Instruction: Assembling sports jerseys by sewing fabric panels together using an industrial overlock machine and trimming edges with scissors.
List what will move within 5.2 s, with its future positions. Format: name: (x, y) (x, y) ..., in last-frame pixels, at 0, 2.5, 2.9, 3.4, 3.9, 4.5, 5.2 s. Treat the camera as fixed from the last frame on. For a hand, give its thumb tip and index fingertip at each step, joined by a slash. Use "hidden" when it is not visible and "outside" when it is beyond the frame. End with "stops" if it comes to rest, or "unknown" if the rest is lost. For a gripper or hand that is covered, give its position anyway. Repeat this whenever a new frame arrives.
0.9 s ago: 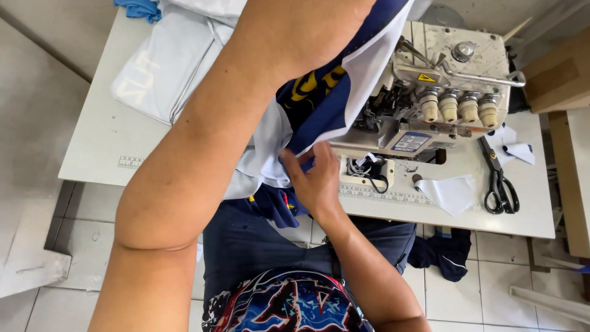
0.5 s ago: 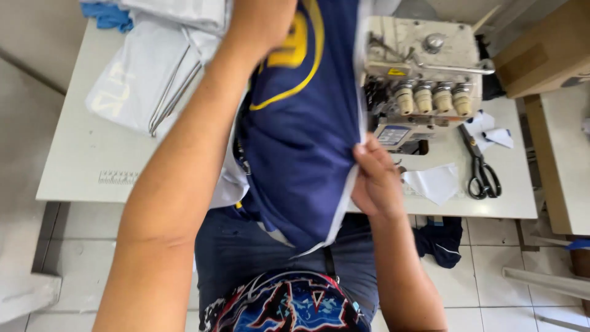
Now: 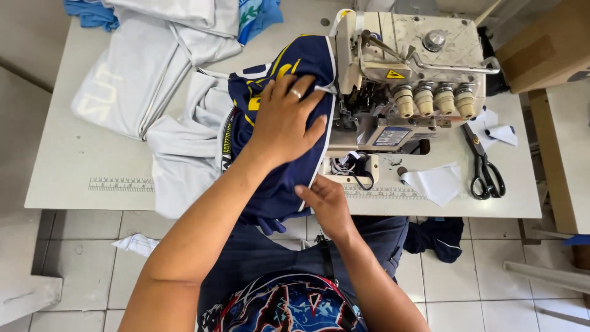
navy and white jersey with yellow print: (244, 138) (268, 110) (242, 121) (232, 123) (256, 103) (273, 124) (250, 118)
right hand: (295, 188)/(294, 184) (336, 189)/(334, 186) (341, 201)/(345, 196) (231, 234)/(238, 224) (325, 206)/(324, 205) (341, 171)/(343, 172) (344, 189)/(351, 195)

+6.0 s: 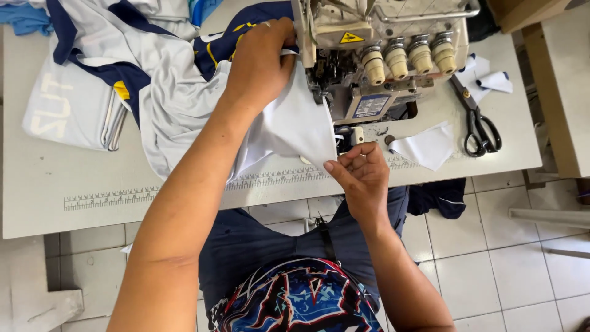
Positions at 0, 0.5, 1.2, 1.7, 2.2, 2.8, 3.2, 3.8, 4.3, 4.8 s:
navy and white jersey with yellow print: (207, 101) (200, 98) (199, 94) (192, 73) (187, 152) (212, 157) (172, 169) (221, 186) (216, 177) (204, 161)
left hand: (282, 59)/(287, 45) (314, 109)/(303, 63) (283, 134)/(252, 82) (169, 91)/(175, 86) (147, 83)/(118, 92) (203, 191)/(199, 161) (92, 159)/(96, 146) (219, 137)/(227, 136) (210, 89)/(190, 98) (279, 177)/(289, 170)
right hand: (328, 165)/(349, 159) (321, 138)/(327, 130) (320, 199)/(321, 184) (232, 196)/(229, 174) (233, 211)/(218, 193) (254, 188)/(260, 184) (210, 209)/(215, 198) (305, 195)/(304, 182) (305, 190)/(299, 171) (291, 178)/(297, 166)

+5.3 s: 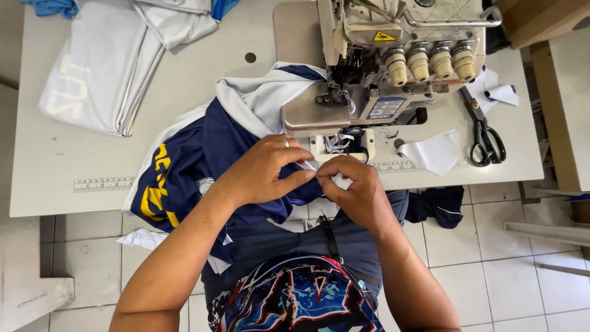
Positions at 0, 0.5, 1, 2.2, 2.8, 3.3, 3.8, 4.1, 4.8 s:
navy and white jersey with yellow print: (221, 152) (232, 153) (245, 144) (232, 157) (216, 146) (146, 187) (239, 159) (256, 165) (279, 156)
left hand: (312, 175)/(312, 167) (323, 114)/(313, 120) (324, 89)/(314, 93) (140, 124)/(148, 135) (87, 25)/(77, 37) (87, 31)/(90, 66) (113, 68)/(131, 93) (155, 74)/(151, 83) (315, 124)/(325, 108)
right hand: (321, 176)/(317, 178) (342, 137)/(345, 129) (346, 149)/(365, 135) (249, 277)/(248, 261) (237, 230)/(231, 189) (239, 168)/(231, 159) (260, 206)/(279, 216) (327, 192)/(337, 186) (329, 168)/(337, 167)

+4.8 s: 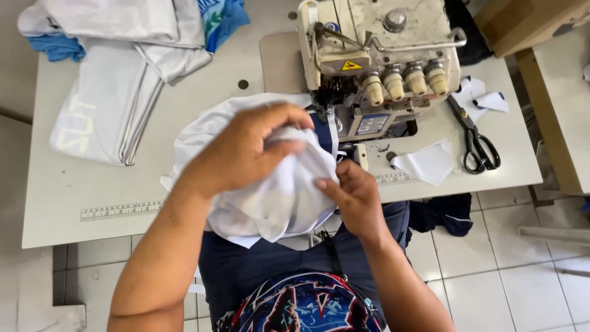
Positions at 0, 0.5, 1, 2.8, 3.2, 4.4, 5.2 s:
navy and white jersey with yellow print: (267, 180) (261, 174) (264, 168) (255, 168) (240, 162) (225, 172) (225, 195)
large black scissors: (470, 130) (470, 130) (470, 130) (470, 130) (470, 130) (472, 133) (315, 170)
left hand: (296, 149)/(306, 134) (274, 132)/(276, 125) (229, 224)/(229, 228) (188, 154)/(187, 151) (311, 149)/(307, 139) (292, 107)/(292, 102) (254, 116)/(255, 108)
right hand: (320, 187)/(328, 186) (311, 186)/(314, 180) (336, 268)/(345, 269) (325, 324)/(296, 281) unknown

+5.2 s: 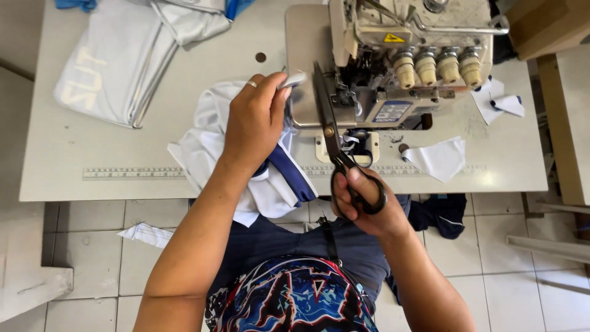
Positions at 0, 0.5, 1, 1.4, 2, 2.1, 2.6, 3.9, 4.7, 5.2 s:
navy and white jersey with yellow print: (244, 161) (207, 174) (200, 173) (203, 175) (193, 177) (191, 178) (205, 187) (204, 182) stops
large black scissors: (336, 148) (286, 204) (229, 210) (262, 202) (266, 174) (263, 171) (214, 100) (251, 170) (247, 172) (252, 177)
left hand: (278, 85)/(279, 77) (100, 166)/(101, 162) (102, 179)/(107, 177) (104, 175)/(110, 179) (96, 159)/(104, 155) (113, 152)/(123, 149) (181, 148)/(177, 134) (159, 122)/(165, 122) (157, 124)/(163, 125) (157, 127)/(162, 127)
right hand: (363, 173)/(340, 192) (322, 238)/(318, 246) (259, 236)/(265, 243) (292, 226)/(289, 239) (281, 213)/(285, 210) (269, 212)/(277, 199) (214, 160)/(221, 145) (277, 209)/(293, 187) (272, 211)/(289, 191) (280, 217)/(292, 203)

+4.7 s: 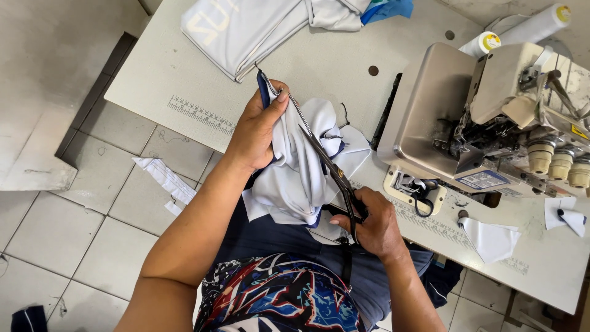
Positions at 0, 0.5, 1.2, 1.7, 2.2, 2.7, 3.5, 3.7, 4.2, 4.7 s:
large black scissors: (338, 173) (341, 180) (341, 179) (343, 171) (349, 176) (349, 176) (348, 165) (348, 167) (348, 171) (346, 165)
left hand: (283, 93)/(285, 95) (284, 95)/(285, 97) (296, 103)/(299, 105) (303, 108)/(306, 110) (300, 106)/(294, 116) (305, 108)/(294, 124) (303, 106)/(302, 119) (302, 106)/(303, 118) (309, 116)/(313, 120) (314, 124)/(318, 127)
right hand: (332, 216)/(353, 205) (336, 225)/(349, 217) (335, 234)/(349, 213) (334, 221)/(353, 201) (343, 222)/(360, 210) (340, 229)/(358, 209) (340, 214)/(360, 204) (341, 214)/(360, 206) (334, 224)/(355, 201) (337, 211)/(357, 199)

